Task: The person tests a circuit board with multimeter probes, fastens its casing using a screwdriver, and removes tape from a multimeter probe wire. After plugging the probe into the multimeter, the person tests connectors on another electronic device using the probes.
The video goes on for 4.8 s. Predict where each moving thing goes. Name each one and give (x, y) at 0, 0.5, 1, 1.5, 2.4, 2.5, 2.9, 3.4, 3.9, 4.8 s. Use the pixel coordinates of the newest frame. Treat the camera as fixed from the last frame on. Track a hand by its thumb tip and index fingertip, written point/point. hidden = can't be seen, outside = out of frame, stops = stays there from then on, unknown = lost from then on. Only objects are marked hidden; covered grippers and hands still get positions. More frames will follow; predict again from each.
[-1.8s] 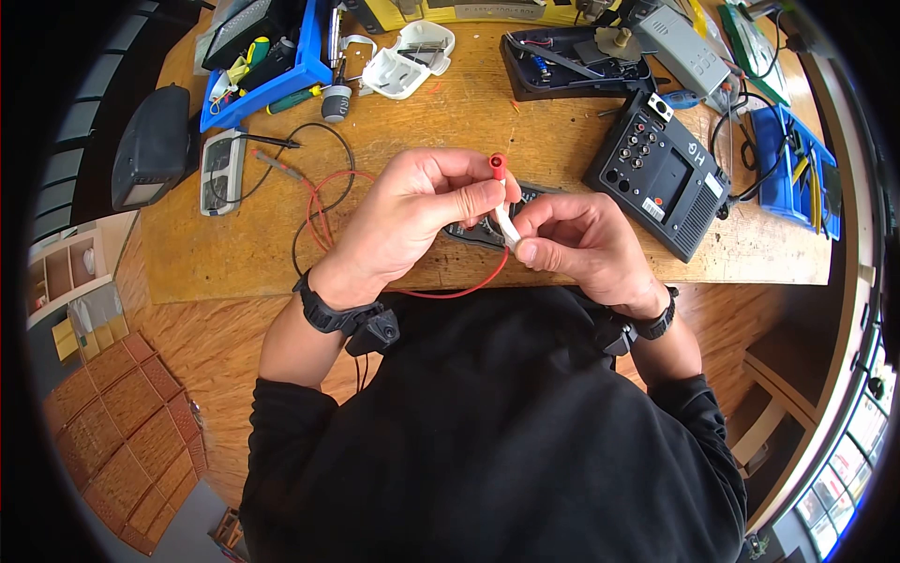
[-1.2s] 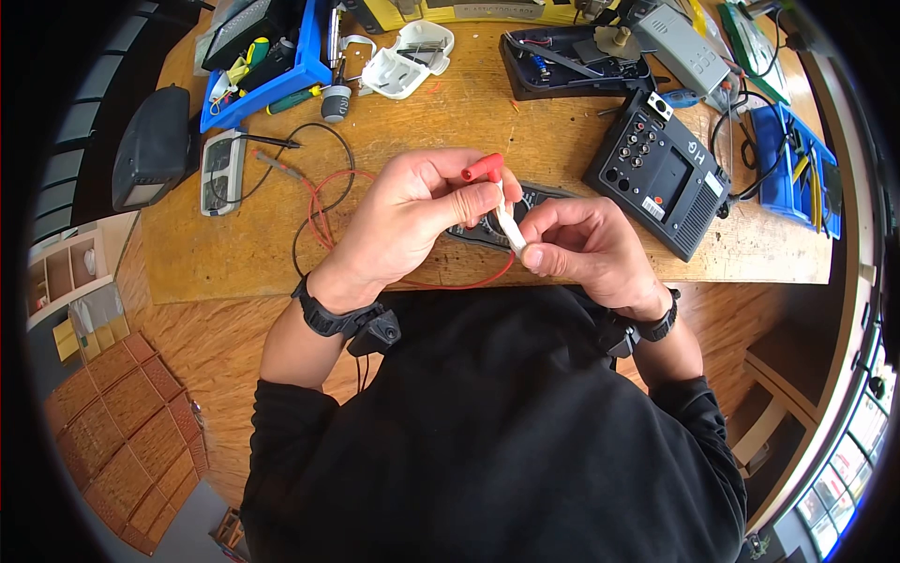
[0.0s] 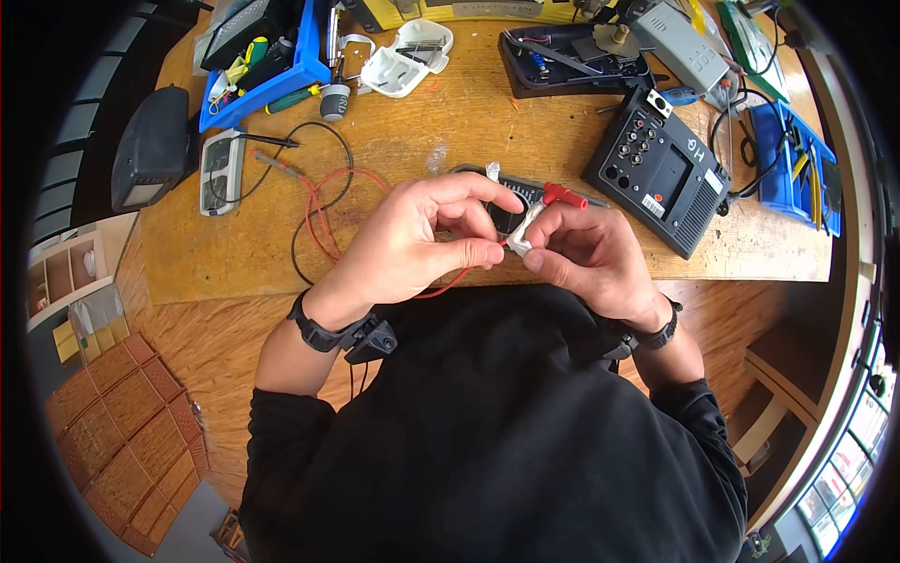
red multimeter probe lead: (557, 196) (558, 201) (545, 217) (498, 214) (464, 226) (460, 238) (461, 251) (478, 206) (439, 140) (516, 214)
strip of white tape: (522, 234) (520, 243) (516, 261) (514, 270) (530, 269) (530, 283) (510, 265) (505, 236) (465, 195) (495, 269)
left hand: (500, 256)/(515, 206) (488, 245)/(504, 222) (514, 290)/(528, 216) (513, 266)/(511, 239) (493, 261)/(485, 237) (491, 273)/(481, 249) (489, 291)/(481, 268) (507, 254)/(506, 231) (459, 171)/(468, 135) (499, 274)/(536, 165)
right hand: (525, 262)/(527, 254) (533, 272)/(533, 264) (529, 283)/(531, 275) (536, 279)/(538, 270) (558, 294)/(558, 285) (561, 300)/(561, 292) (522, 247)/(526, 234) (491, 225)/(502, 208) (483, 229)/(518, 224) (551, 254)/(516, 233)

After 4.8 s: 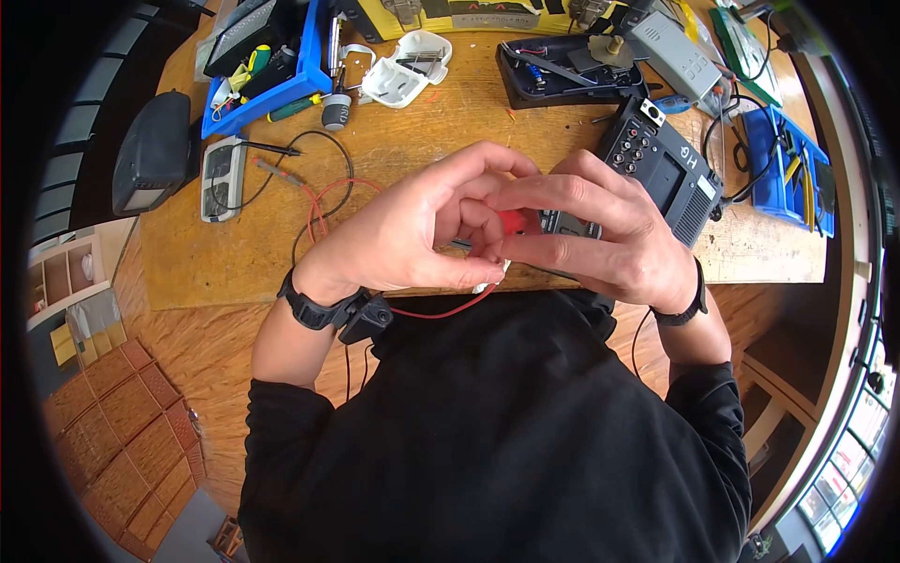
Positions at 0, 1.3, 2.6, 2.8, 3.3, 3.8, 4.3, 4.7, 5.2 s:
red multimeter probe lead: (515, 222) (530, 243) (512, 206) (536, 191) (521, 243) (499, 274) (498, 251) (508, 252) (538, 212)
strip of white tape: (495, 276) (514, 242) (533, 211) (539, 214) (519, 253) (515, 250) (498, 225) (526, 255) (542, 220)
left hand: (498, 280)/(534, 175) (480, 256)/(483, 244) (495, 264)/(495, 229) (491, 297)/(498, 270) (503, 261)/(536, 238) (495, 255)/(508, 254) (486, 221)/(479, 207) (511, 299)/(507, 284) (517, 318)/(522, 297)
right hand: (549, 260)/(514, 240) (536, 254)/(539, 239) (590, 170)/(573, 210) (607, 163)/(589, 198) (561, 221)/(547, 220) (541, 257)/(538, 241) (542, 247)/(544, 237) (533, 213)/(533, 226) (584, 178)/(578, 209)

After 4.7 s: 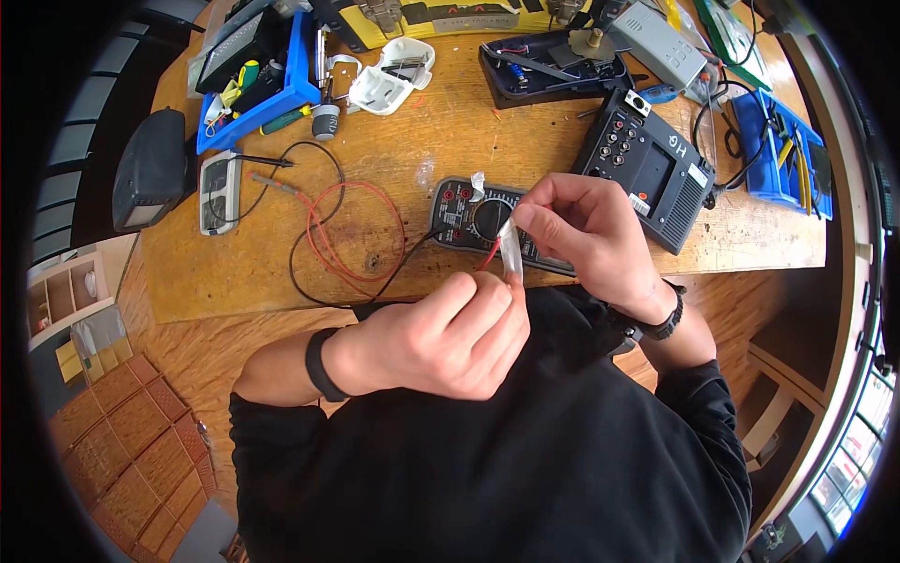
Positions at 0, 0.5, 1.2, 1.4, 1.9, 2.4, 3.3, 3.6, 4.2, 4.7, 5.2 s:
red multimeter probe lead: (494, 249) (520, 208) (503, 215) (507, 237) (493, 253) (509, 236) (549, 189) (526, 223) (522, 267) (495, 257) (510, 225)
strip of white tape: (510, 252) (524, 216) (518, 216) (507, 241) (511, 238) (534, 238) (560, 195) (537, 223) (528, 243) (499, 227) (531, 223)
left hand: (497, 295)/(493, 281) (506, 315)/(508, 293) (516, 239)/(520, 209) (508, 212)/(527, 222) (503, 230)/(490, 235) (510, 277)/(502, 264) (490, 235)/(511, 207) (527, 206)/(550, 206) (508, 235)/(512, 234) (481, 201)/(460, 195) (506, 275)/(502, 258)
right hand: (516, 210)/(518, 223) (563, 172)/(560, 203) (554, 194)/(536, 200) (548, 219)/(530, 209) (532, 254)/(534, 237) (544, 212)/(542, 217) (617, 152)/(600, 157) (583, 189)/(575, 182) (567, 237)/(541, 202) (539, 253)/(537, 237) (550, 182)/(553, 184)

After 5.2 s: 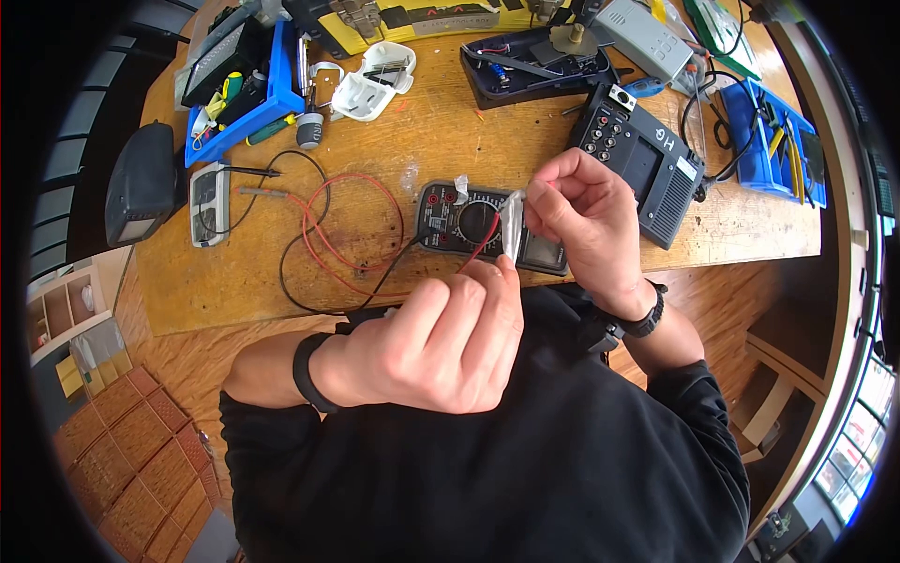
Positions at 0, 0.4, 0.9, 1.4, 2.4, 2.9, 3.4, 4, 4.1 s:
red multimeter probe lead: (492, 228) (495, 225) (514, 215) (510, 223) (489, 261) (483, 234) (491, 217) (509, 199) (508, 201)
strip of white tape: (512, 225) (514, 222) (535, 227) (519, 233) (500, 241) (501, 217) (516, 206) (526, 214) (523, 217)
left hand: (487, 279)/(482, 263) (503, 286)/(500, 271) (512, 299)/(519, 274) (477, 252)/(487, 232) (488, 245)/(492, 233) (479, 215)/(472, 205) (498, 267)/(498, 241) (465, 197)/(479, 174) (475, 168)/(484, 146)
right hand: (531, 183)/(535, 184) (536, 179)/(536, 184) (561, 178)/(557, 178) (569, 191)/(562, 189) (531, 253)/(523, 229) (521, 230)/(522, 220) (531, 172)/(526, 178) (573, 158)/(558, 158) (570, 161)/(552, 159)

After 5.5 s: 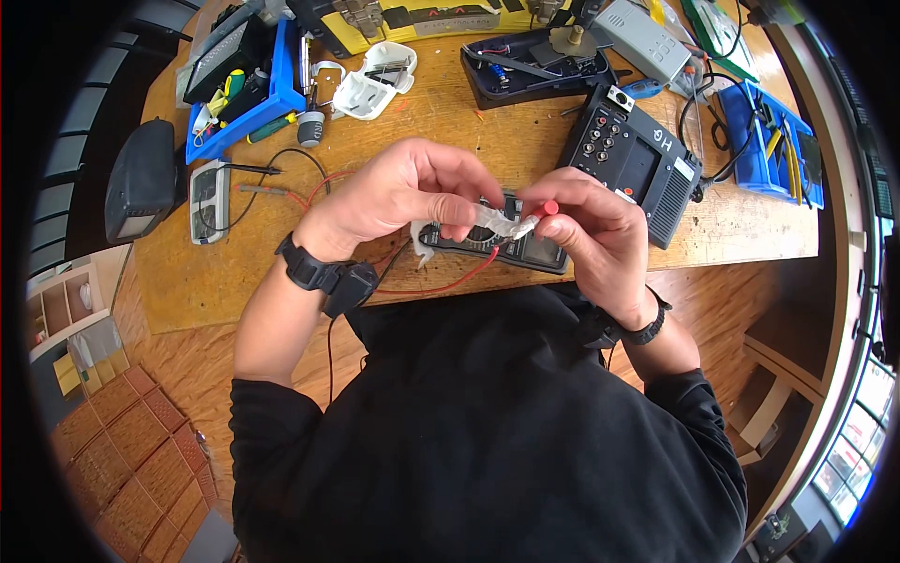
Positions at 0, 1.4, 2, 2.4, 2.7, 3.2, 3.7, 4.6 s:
red multimeter probe lead: (494, 255) (511, 182) (474, 237) (481, 260) (479, 226) (503, 184) (516, 190) (514, 198)
strip of white tape: (488, 220) (509, 204) (492, 266) (485, 206) (467, 172) (553, 277) (450, 147) (412, 175)
left hand: (477, 217)/(485, 208) (512, 284)/(511, 262) (492, 220)/(510, 233) (479, 208)/(482, 209) (478, 186)/(462, 180) (541, 327)/(537, 325) (518, 221)/(440, 99) (493, 218)/(409, 111)
right hand: (531, 229)/(524, 208) (567, 141)/(547, 149) (529, 214)/(513, 197) (517, 226)/(507, 210) (520, 209)/(523, 199) (557, 148)/(537, 158) (564, 156)/(535, 161) (566, 183)/(540, 171)

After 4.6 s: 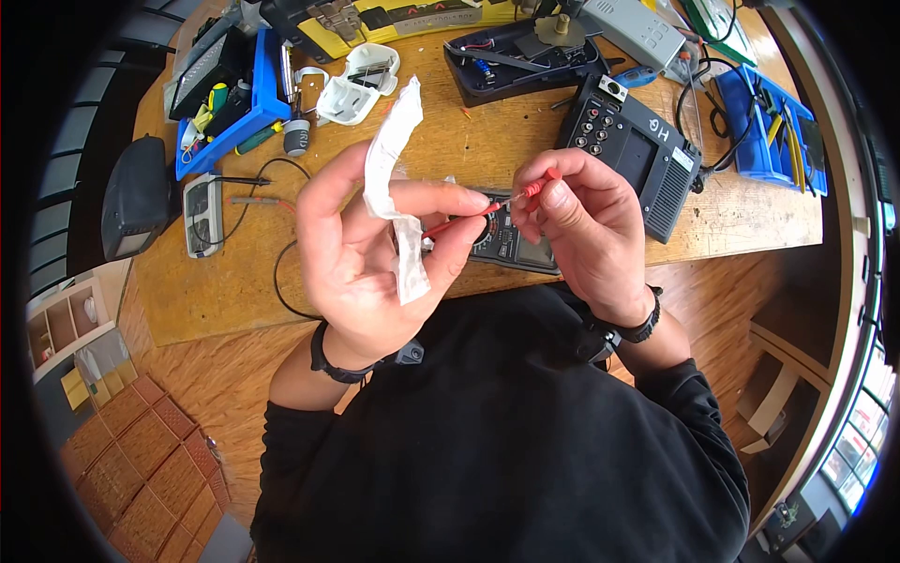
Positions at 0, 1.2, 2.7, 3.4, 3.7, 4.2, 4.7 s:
red multimeter probe lead: (495, 207) (509, 206) (478, 210) (489, 251) (467, 315) (480, 355) (464, 350)
strip of white tape: (384, 191) (414, 203) (424, 194) (439, 246) (405, 279) (452, 196) (445, 204)
left hand: (475, 228)/(372, 125) (485, 231)/(405, 145) (473, 231)/(416, 134) (471, 270)/(432, 216) (465, 356)/(412, 258) (450, 263)/(466, 154) (469, 279)/(441, 169)
right hand: (551, 186)/(524, 174) (520, 225)/(514, 189) (535, 209)/(516, 191) (501, 258)/(493, 238) (497, 309)/(491, 290) (516, 350)/(506, 331) (495, 331)/(483, 310)

